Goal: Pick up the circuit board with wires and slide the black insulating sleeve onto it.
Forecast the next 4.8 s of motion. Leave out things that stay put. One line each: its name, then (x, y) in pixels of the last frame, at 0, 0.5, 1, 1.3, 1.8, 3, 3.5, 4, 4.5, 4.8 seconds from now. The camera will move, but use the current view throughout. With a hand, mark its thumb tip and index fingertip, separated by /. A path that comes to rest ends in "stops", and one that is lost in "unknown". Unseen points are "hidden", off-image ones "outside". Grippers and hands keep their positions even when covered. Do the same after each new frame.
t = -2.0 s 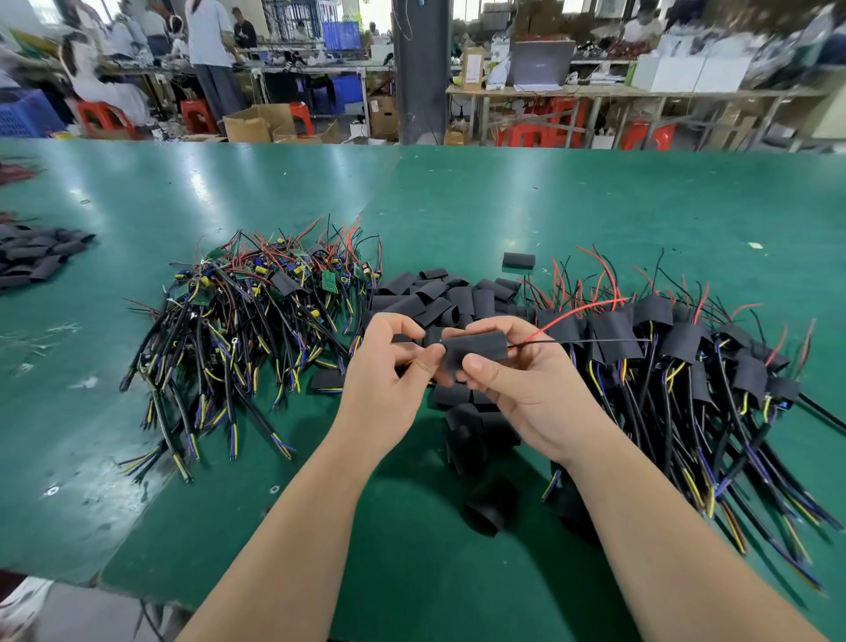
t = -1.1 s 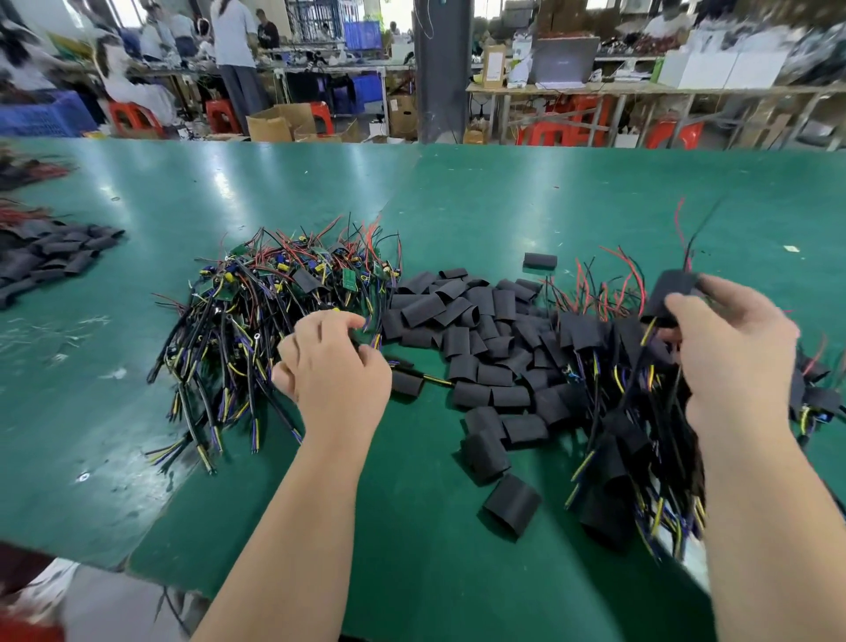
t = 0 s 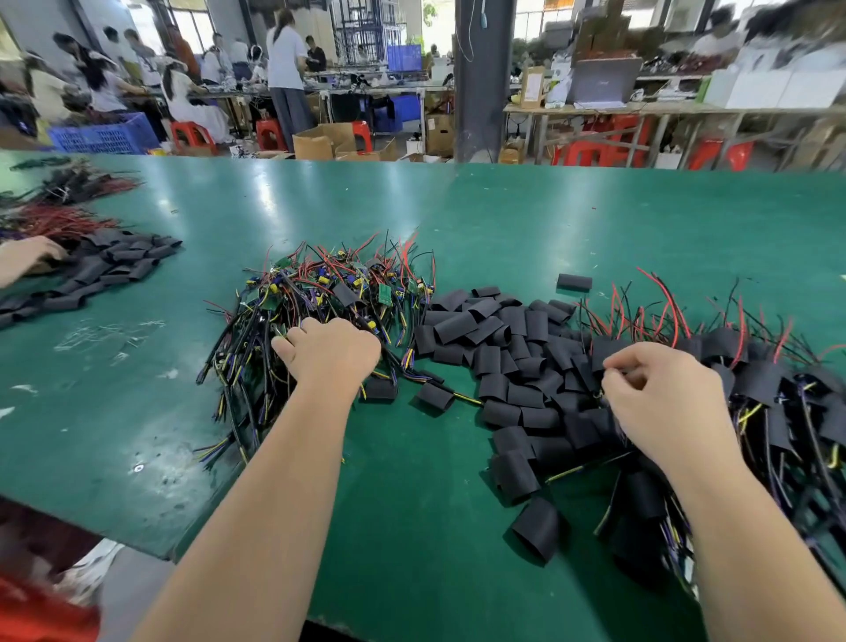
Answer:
circuit board with wires: hidden hidden (524, 339) (545, 379) (531, 370) (474, 346) (476, 344) stops
black insulating sleeve: hidden hidden hidden hidden hidden (518, 408) (572, 367) (609, 358) (538, 404) (538, 410)
left hand: (352, 338)/(331, 339) (332, 323)/(338, 317) (443, 382)/(459, 351) (482, 412)/(496, 403) (495, 348)/(508, 384) (452, 352)/(457, 364) (454, 351)/(461, 362) stops
right hand: (611, 367)/(600, 364) (565, 434)/(609, 465) (545, 392)/(539, 369) (548, 360)/(547, 356) (542, 361)/(541, 352) (501, 406)/(504, 382) (541, 354)/(530, 368) (611, 338)/(596, 317) (533, 404)/(518, 379) (524, 411)/(510, 385)

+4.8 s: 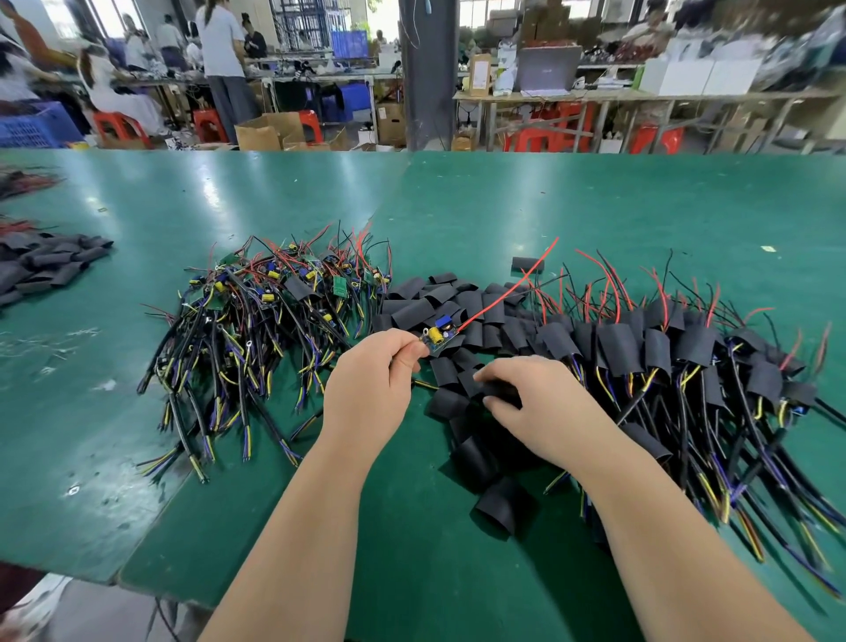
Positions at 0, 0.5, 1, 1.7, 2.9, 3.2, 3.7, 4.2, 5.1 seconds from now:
circuit board with wires: (439, 332) (441, 334) (443, 335) (444, 330) (463, 346) (468, 351) (472, 354) (468, 357) (466, 364)
black insulating sleeve: (497, 389) (508, 401) (504, 399) (603, 292) (503, 328) (498, 332) (502, 344) (496, 350) (490, 358)
left hand: (414, 338)/(422, 350) (416, 340)/(424, 350) (416, 341)/(424, 350) (414, 338)/(428, 344) (432, 348)/(440, 358) (443, 356)/(450, 364) (439, 350)/(445, 359) (436, 352)/(441, 360) (434, 361)/(445, 373)
right hand: (484, 392)/(470, 368) (495, 409)/(493, 393) (489, 403)/(497, 389) (613, 295)/(604, 295) (507, 339)/(525, 301) (502, 348)/(497, 330) (498, 346)/(506, 338) (493, 361)/(489, 329) (488, 383)/(484, 335)

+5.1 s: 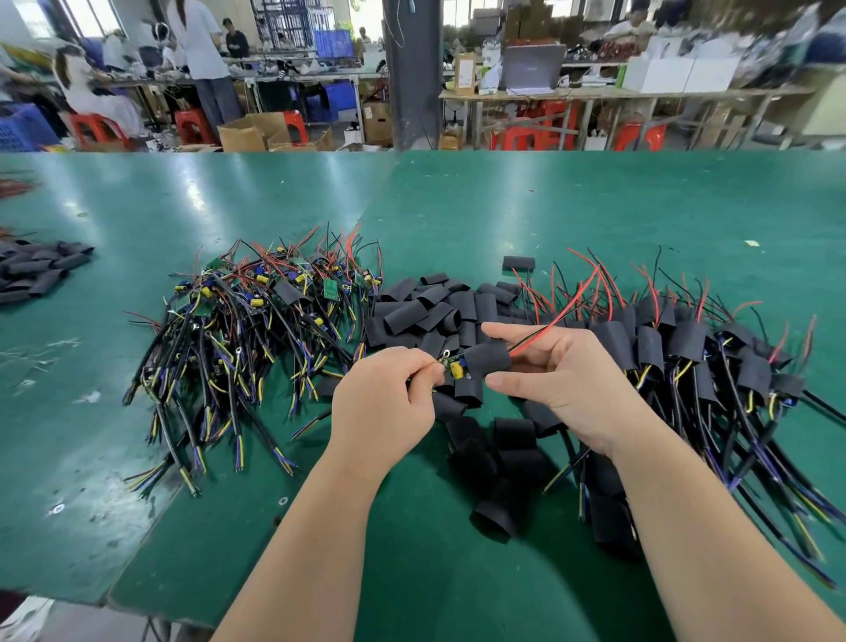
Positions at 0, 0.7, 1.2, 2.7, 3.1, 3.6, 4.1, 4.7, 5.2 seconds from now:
circuit board with wires: (461, 365) (483, 345) (476, 345) (468, 347) (475, 344) (478, 339) (594, 279) (614, 298) (628, 312)
black insulating sleeve: (485, 359) (494, 344) (486, 343) (470, 346) (477, 344) (479, 338) (596, 276) (615, 297) (628, 311)
left hand: (429, 363)/(440, 375) (447, 353)/(456, 349) (439, 351)/(450, 358) (438, 353)/(435, 343) (445, 352)/(447, 340) (469, 362)/(457, 329) (405, 322)/(414, 307) (284, 352)/(279, 326) (257, 343)/(215, 323)
right hand: (484, 384)/(479, 336) (489, 352)/(484, 329) (487, 352)/(487, 328) (486, 339)/(461, 322) (474, 359)/(472, 315) (482, 348)/(497, 330) (603, 281)/(619, 283) (548, 332)/(555, 295) (525, 342)/(522, 318)

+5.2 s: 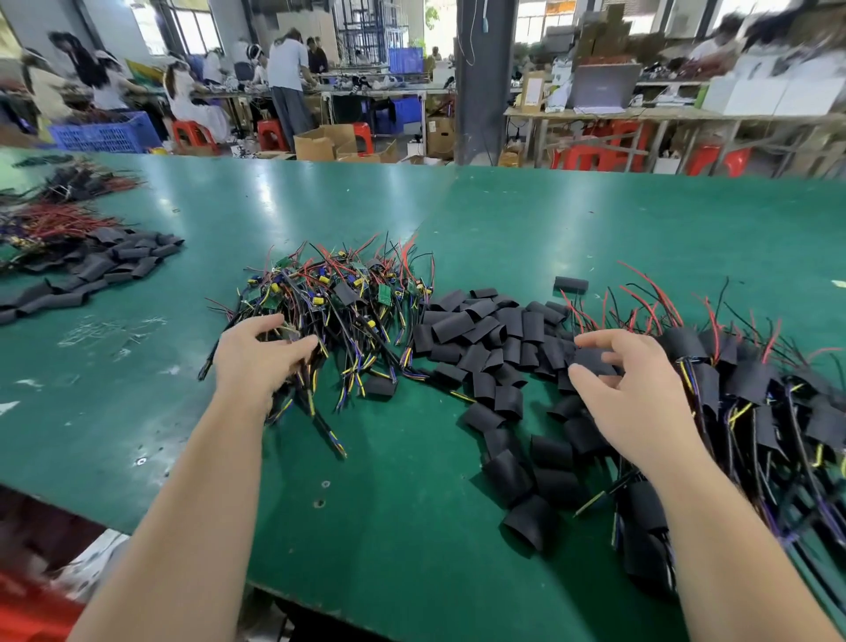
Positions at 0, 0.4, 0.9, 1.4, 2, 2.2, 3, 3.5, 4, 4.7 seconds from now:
circuit board with wires: hidden (407, 304) (525, 358) (532, 382) (515, 383) (507, 376) (474, 351) (464, 344) (455, 333) (463, 342)
black insulating sleeve: hidden hidden hidden hidden hidden hidden hidden hidden (523, 309) (528, 389)
left hand: (315, 338)/(282, 316) (401, 366)/(417, 322) (452, 368)/(495, 345) (503, 372)/(496, 401) (486, 380)/(493, 390) (469, 362)/(480, 373) (451, 359)/(456, 370) (439, 349)/(446, 353) (426, 345)/(437, 348) (435, 352)/(444, 354)
right hand: (570, 364)/(569, 340) (540, 368)/(537, 348) (543, 349)/(551, 376) (525, 370)/(536, 355) (513, 382)/(511, 365) (512, 374)/(515, 360) (504, 360)/(479, 316) (460, 342)/(468, 310) (489, 313)/(496, 300) (523, 398)/(510, 331)

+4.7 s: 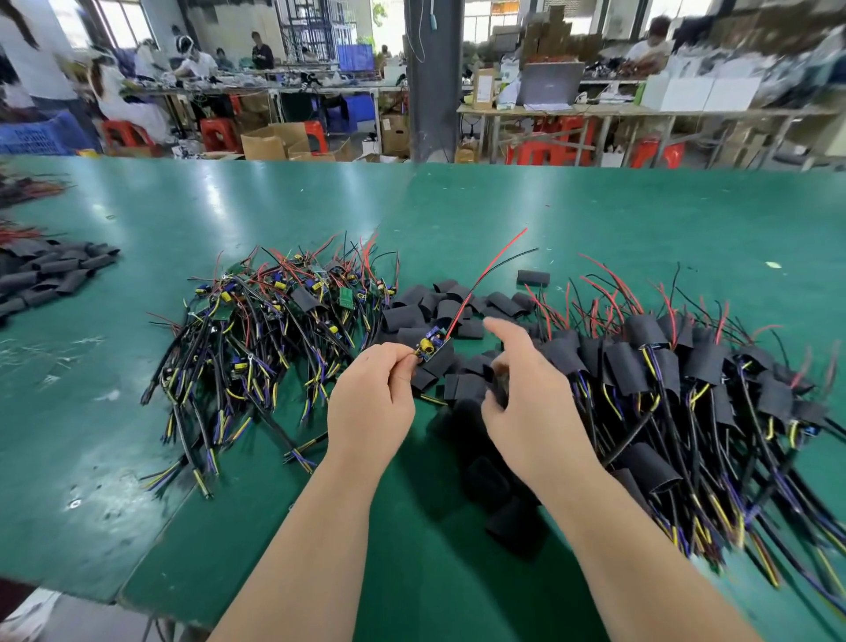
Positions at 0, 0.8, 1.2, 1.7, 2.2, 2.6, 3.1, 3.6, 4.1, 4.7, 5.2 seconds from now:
circuit board with wires: (431, 343) (440, 355) (450, 363) (467, 382) (474, 370) (482, 374) (499, 375) (548, 331) (594, 333) (645, 336) (642, 339)
black insulating sleeve: (500, 387) (585, 313) (604, 304) (621, 308) (517, 358) (512, 366) (504, 374) (551, 329) (688, 331) (645, 333) (642, 338)
left hand: (403, 355)/(412, 357) (410, 364)/(424, 367) (419, 370)/(429, 374) (433, 380)/(446, 385) (437, 372)/(445, 376) (452, 374)/(457, 378) (462, 382)/(466, 381) (447, 362)/(446, 373) (342, 348)/(327, 328) (329, 350)/(321, 360) (306, 331)/(320, 332)
right hand: (495, 396)/(477, 328) (602, 311)/(591, 306) (633, 303)/(602, 296) (639, 301)/(640, 309) (505, 345)/(514, 349) (503, 349)/(512, 360) (480, 357)/(482, 381) (537, 324)/(548, 314) (655, 329)/(700, 289) (626, 338)/(627, 302) (616, 341)/(612, 308)

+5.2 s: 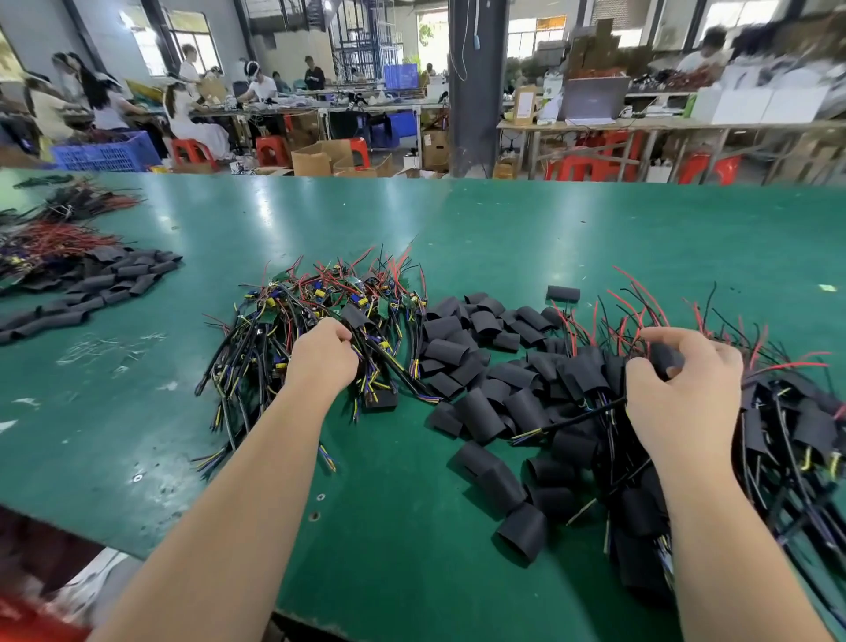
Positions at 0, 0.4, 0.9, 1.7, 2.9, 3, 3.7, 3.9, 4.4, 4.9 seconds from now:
circuit board with wires: (665, 359) (667, 358) (708, 389) stops
black insulating sleeve: (665, 357) (667, 357) (709, 388) stops
circuit board with wires: hidden hidden hidden (362, 180) (501, 359) (495, 363) (473, 360) (472, 360) (461, 357) (448, 348)
black insulating sleeve: hidden hidden hidden hidden hidden hidden hidden hidden (578, 406) (620, 344)
left hand: (340, 337)/(353, 339) (332, 336)/(328, 318) (347, 335)/(329, 322) (317, 287)/(340, 293) (464, 364)/(470, 363) (460, 365)/(467, 366) (439, 362)/(445, 366) (438, 361)/(442, 373) (429, 367)/(438, 373) (421, 359)/(433, 370)
right hand: (639, 359)/(636, 326) (636, 358)/(630, 330) (604, 377)/(599, 394) (568, 371)/(557, 364) (506, 425)/(518, 383) (505, 436)/(520, 396) (500, 443)/(521, 439) (494, 440)/(528, 423) (535, 428)/(547, 394) (612, 347)/(615, 339)

